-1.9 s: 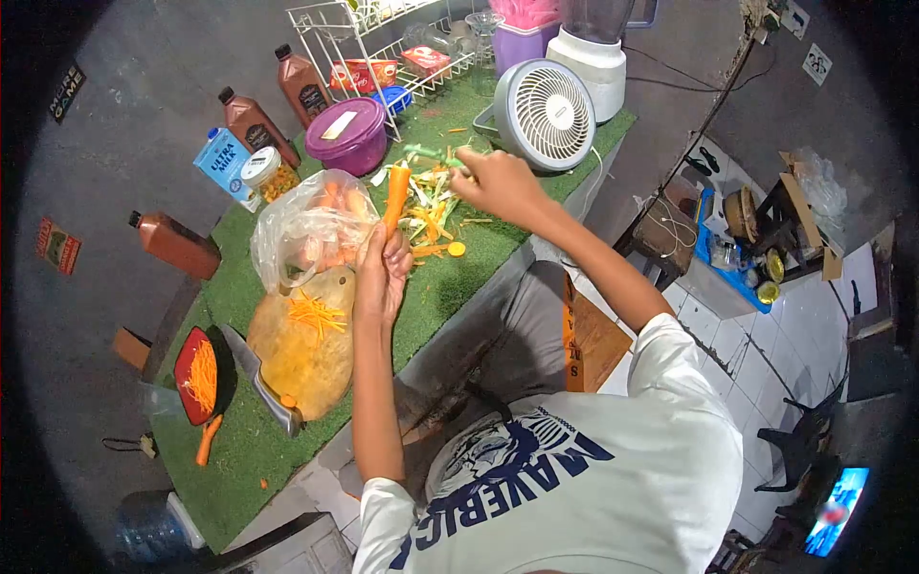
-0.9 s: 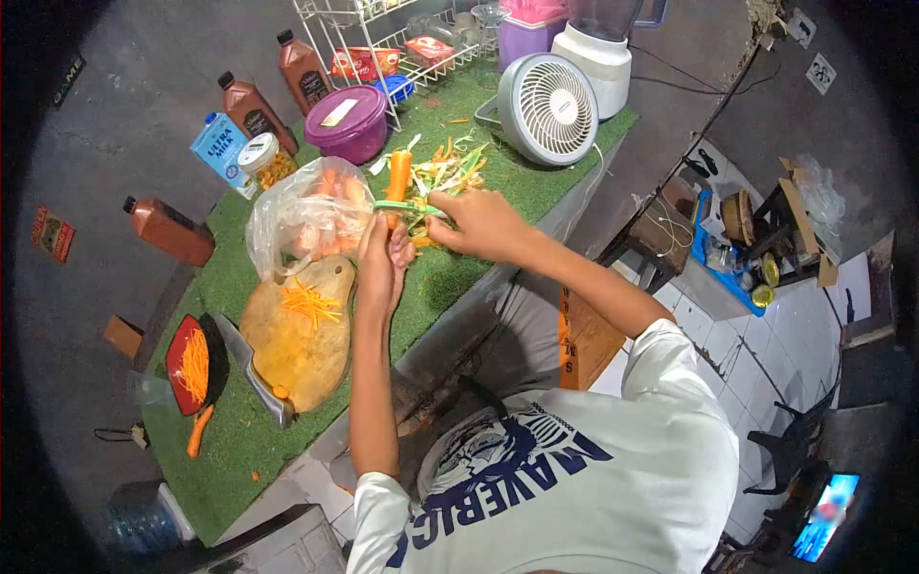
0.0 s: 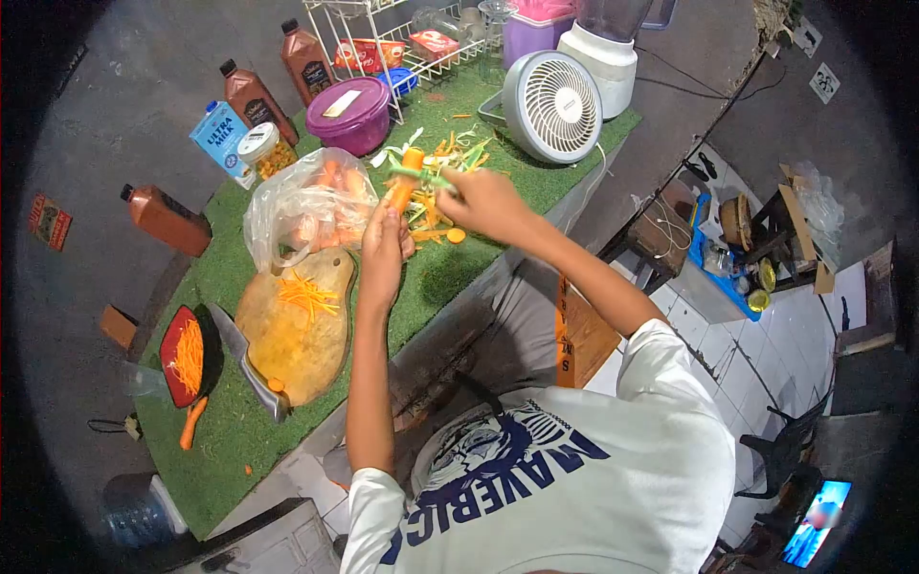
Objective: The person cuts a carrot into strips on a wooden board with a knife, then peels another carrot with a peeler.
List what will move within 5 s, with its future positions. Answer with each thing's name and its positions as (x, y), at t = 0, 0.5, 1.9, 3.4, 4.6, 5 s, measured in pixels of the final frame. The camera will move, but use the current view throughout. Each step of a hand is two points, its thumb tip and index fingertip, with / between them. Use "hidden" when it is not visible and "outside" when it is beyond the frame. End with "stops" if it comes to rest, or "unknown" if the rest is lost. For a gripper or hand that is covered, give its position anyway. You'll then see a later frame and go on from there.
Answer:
thick peeled carrot: (405, 184) (402, 185) (427, 158) (410, 186) (402, 194) (401, 188)
green vegetable peeler: (425, 177) (422, 185) (478, 144) (446, 153) (422, 161) (422, 166)
left hand: (389, 204)/(406, 196) (382, 208)/(398, 211) (431, 164)/(436, 165) (417, 194)/(407, 192) (404, 191)/(415, 204) (403, 194)/(417, 198)
right hand: (440, 196)/(448, 187) (435, 206)/(445, 192) (460, 163)/(455, 169) (454, 171)/(472, 172) (440, 171)/(458, 178) (442, 172)/(458, 174)

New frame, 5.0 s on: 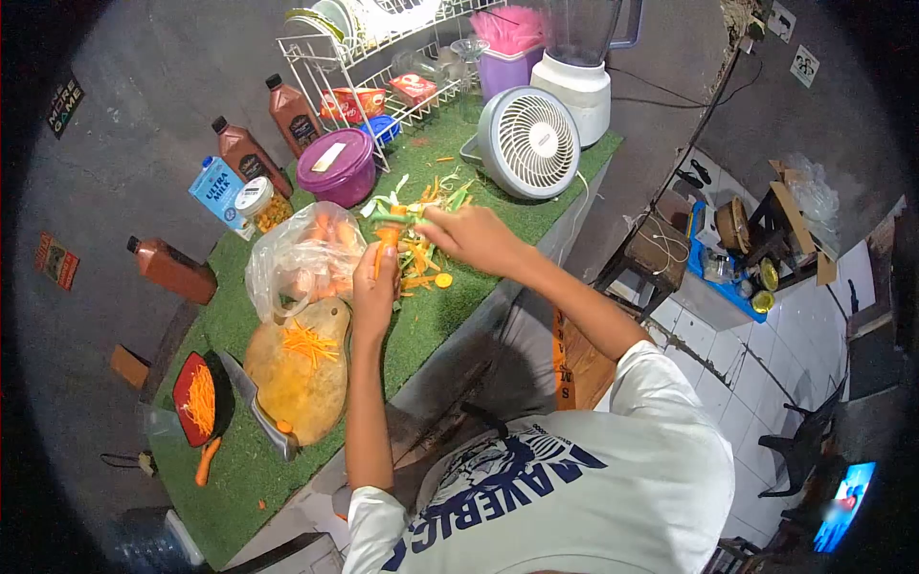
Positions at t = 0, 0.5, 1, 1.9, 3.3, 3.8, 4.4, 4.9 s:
thick peeled carrot: (386, 241) (395, 239) (383, 246) (384, 249) (379, 252) (379, 253) (382, 251) (370, 255)
green vegetable peeler: (404, 220) (415, 198) (416, 208) (397, 236) (392, 238) (384, 249) (389, 230) (404, 206)
left hand: (388, 247)/(402, 249) (393, 245)/(406, 256) (382, 246)/(397, 256) (390, 248)/(395, 255) (366, 251)/(384, 252) (368, 253)/(388, 255) (370, 252)/(363, 232) (361, 251)/(378, 258)
right hand: (422, 224)/(439, 223) (428, 212)/(434, 203) (433, 227)/(432, 210) (425, 251)/(422, 230) (422, 249)/(418, 230) (413, 255)/(408, 237) (416, 245)/(415, 227) (431, 225)/(429, 208)

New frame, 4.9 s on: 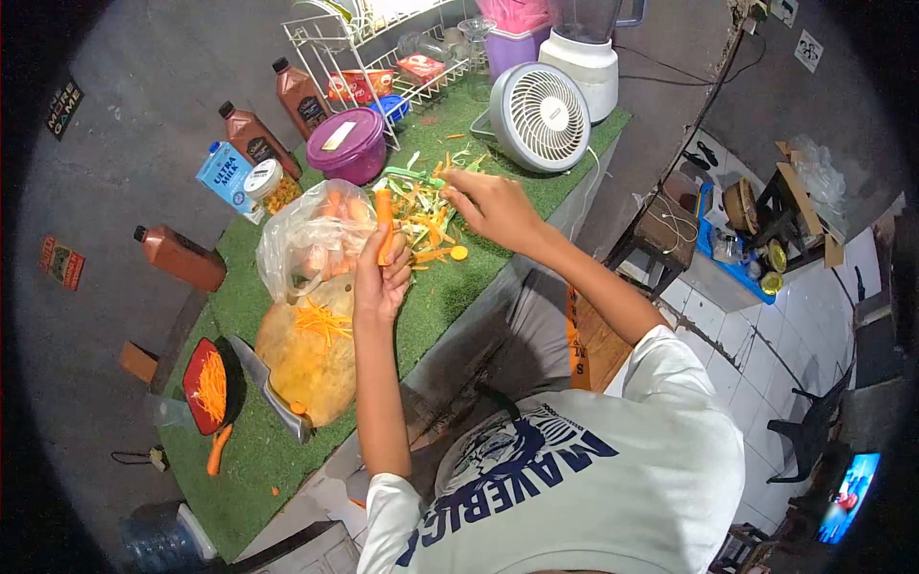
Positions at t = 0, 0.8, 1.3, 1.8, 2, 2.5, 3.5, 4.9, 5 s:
green vegetable peeler: (419, 177) (426, 160) (423, 159) (410, 193) (412, 174) (412, 199) (450, 163) hidden hidden
left hand: (376, 223)/(393, 230) (383, 218)/(403, 231) (392, 220)/(403, 242) (378, 227)/(401, 239) (371, 226)/(383, 238) (376, 226)/(380, 244) (386, 227)/(375, 222) (394, 234)/(376, 209) (393, 237)/(377, 210)
right hand: (447, 194)/(445, 178) (452, 178)/(451, 158) (451, 175)/(450, 159) (439, 202)/(433, 185) (444, 183)/(438, 168) (444, 200)/(436, 183) (476, 183)/(464, 157) (464, 195)/(453, 188) (459, 198)/(447, 187)

